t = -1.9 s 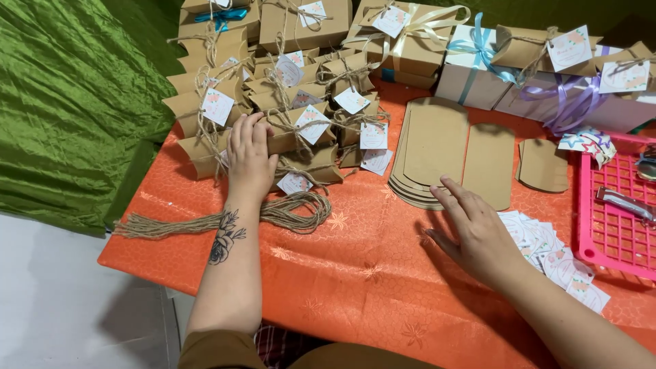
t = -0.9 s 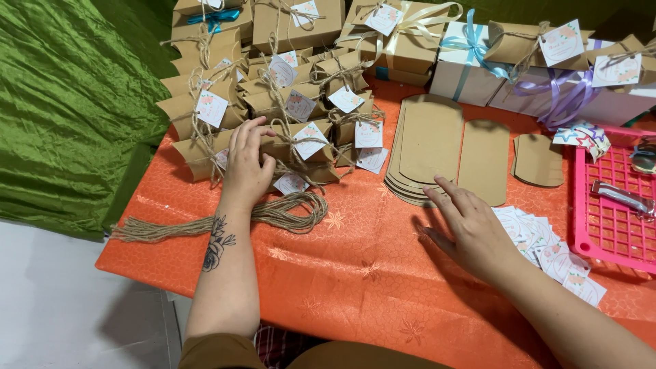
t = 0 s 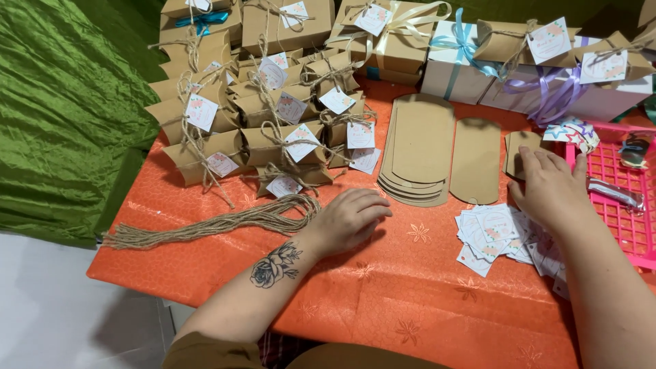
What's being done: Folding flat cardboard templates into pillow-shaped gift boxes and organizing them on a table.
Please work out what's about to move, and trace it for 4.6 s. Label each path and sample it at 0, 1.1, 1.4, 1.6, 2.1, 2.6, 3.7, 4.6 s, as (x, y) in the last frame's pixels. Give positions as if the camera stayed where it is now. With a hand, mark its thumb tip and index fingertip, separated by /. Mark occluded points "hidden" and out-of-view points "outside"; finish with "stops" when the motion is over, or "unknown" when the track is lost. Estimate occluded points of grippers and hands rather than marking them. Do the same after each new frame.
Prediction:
small kraft pillow box template: (526, 149) (484, 154) (416, 204) (420, 215) (425, 217) (416, 217) (415, 218) (410, 213)
left hand: (384, 229)/(388, 213) (376, 218)/(385, 200) (389, 235)/(390, 181) (416, 254)/(415, 180) (427, 254)/(429, 196) (418, 251)/(422, 198) (416, 247)/(416, 207) (415, 246)/(415, 206)
right hand: (512, 183)/(523, 148) (516, 156)/(514, 153) (455, 199)/(447, 199) (434, 224)/(423, 224) (426, 229)/(416, 223) (410, 258)/(419, 213) stops

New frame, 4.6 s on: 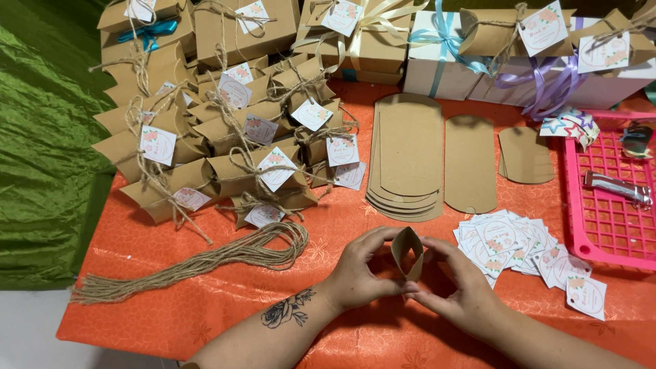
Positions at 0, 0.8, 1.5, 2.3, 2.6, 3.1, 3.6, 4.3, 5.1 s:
left hand: (416, 288)/(412, 238) (412, 285)/(404, 235) (409, 280)/(403, 223) (417, 283)/(410, 227) (411, 269)/(399, 210) (415, 291)/(418, 231) (413, 293)/(420, 233) (419, 300)/(419, 234) (414, 289)/(416, 235)
right hand: (412, 291)/(421, 241) (409, 293)/(416, 242) (407, 292)/(409, 247) (414, 288)/(417, 242) (417, 281)/(413, 236) (438, 253)/(423, 240) (413, 293)/(424, 234) (415, 289)/(415, 245) (412, 301)/(425, 256)

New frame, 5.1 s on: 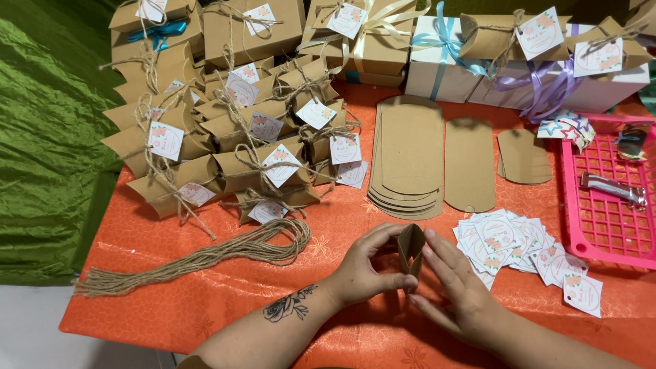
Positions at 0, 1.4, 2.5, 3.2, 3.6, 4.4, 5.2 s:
small kraft pillow box template: (411, 255) (409, 257) (409, 273) (388, 284) (389, 284) (393, 278) (397, 272)
left hand: (415, 282)/(417, 232) (416, 284)/(415, 232) (414, 285)/(421, 250) (393, 261)/(421, 281) (396, 261)/(420, 283) (393, 260)/(425, 266) (395, 255)/(422, 267)
right hand: (412, 297)/(426, 251) (408, 296)/(414, 249) (412, 296)/(409, 256) (432, 274)/(424, 267) (430, 277)/(417, 266) (429, 271)/(428, 257) (432, 263)/(428, 252)

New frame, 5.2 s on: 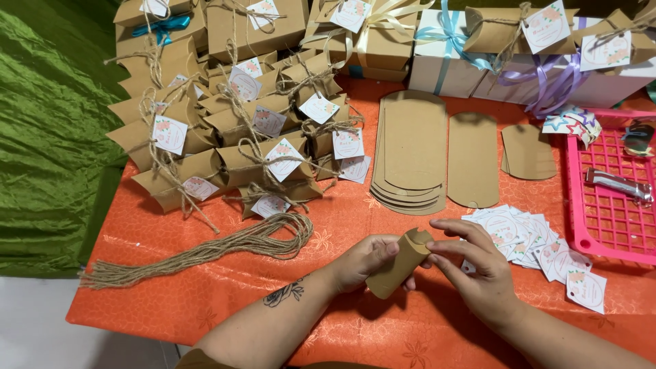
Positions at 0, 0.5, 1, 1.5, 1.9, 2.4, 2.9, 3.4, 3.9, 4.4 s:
small kraft pillow box template: (399, 264) (400, 265) (407, 258) stops
left hand: (397, 248)/(424, 260) (403, 256)/(427, 256) (423, 285)/(424, 230) (422, 277)/(418, 221) stops
right hand: (434, 256)/(430, 245) (430, 261)/(427, 252) (434, 267)/(424, 258) (429, 274)/(428, 268) (428, 275)/(423, 267) (428, 278)/(428, 242) (429, 275)/(424, 265) (428, 275)/(432, 273) (427, 277)/(424, 241) (429, 274)/(423, 264)

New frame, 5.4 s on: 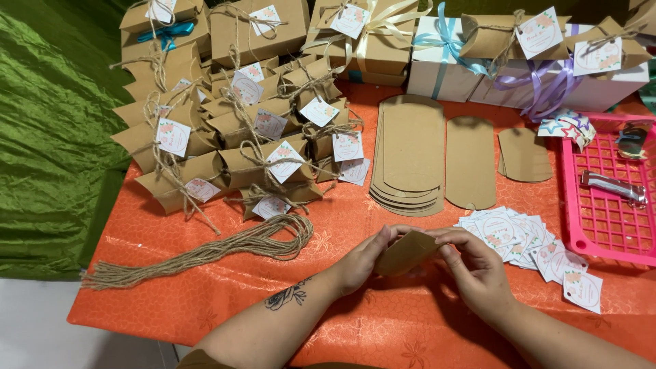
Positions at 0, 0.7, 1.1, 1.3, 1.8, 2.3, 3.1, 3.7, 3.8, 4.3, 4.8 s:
small kraft pillow box template: (406, 253) (403, 240) (401, 245) (404, 244) (406, 259) (407, 259) (432, 273) (440, 288) (438, 288) (426, 271) (410, 248)
left hand: (390, 228)/(423, 237) (392, 236)/(416, 224) (403, 253)/(413, 223) (408, 257)/(413, 220) (397, 243)/(426, 247) (408, 270)/(420, 238) (417, 277)/(423, 234) (429, 315)/(444, 261) (429, 313)/(445, 262) (425, 292)/(427, 240) (419, 279)/(408, 220)
right hand: (445, 249)/(434, 245) (415, 274)/(424, 229) (416, 274)/(416, 236) (421, 272)/(419, 238) (428, 258)/(422, 234) (426, 267)/(420, 238) (457, 246)/(430, 237) (435, 242)/(422, 258) (435, 241)/(424, 256) (431, 242)/(421, 236) (524, 189)/(527, 164)

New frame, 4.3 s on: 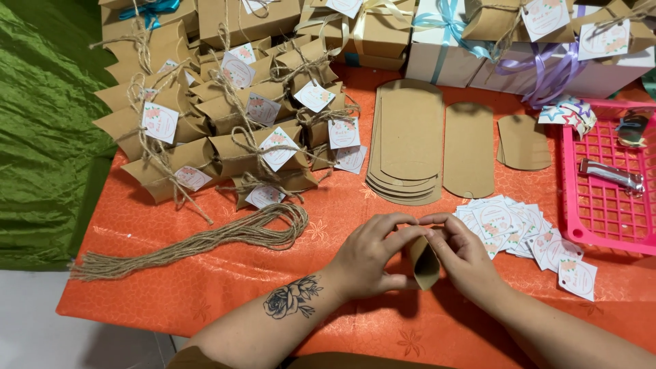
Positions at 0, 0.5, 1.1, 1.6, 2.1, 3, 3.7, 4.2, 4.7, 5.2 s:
small kraft pillow box template: (424, 261) (408, 238) (407, 235) (407, 239) (408, 241) (416, 248) (405, 238) (409, 238) (392, 219) (395, 221)
small bunch of colorful hair clips: (632, 128) (632, 128) (626, 129) (625, 129) (635, 112) (426, 198) (424, 199) (429, 198) (432, 196) (422, 226)
left hand: (423, 283)/(426, 231) (418, 270)/(407, 210) (414, 268)/(406, 211) (414, 273)/(406, 213) (414, 275)/(408, 214) (422, 277)/(417, 215) (421, 270)/(416, 206) (420, 269)/(417, 208) (403, 244)/(392, 189) (410, 238)/(387, 198)
right hand: (429, 232)/(419, 226) (526, 178)/(530, 152) (637, 116)/(639, 93) (633, 124)/(636, 96) outside/(648, 91) (427, 213)/(410, 199) (414, 225)/(433, 182) (425, 214)/(438, 183) (433, 205)/(444, 188) (426, 240)/(442, 231)

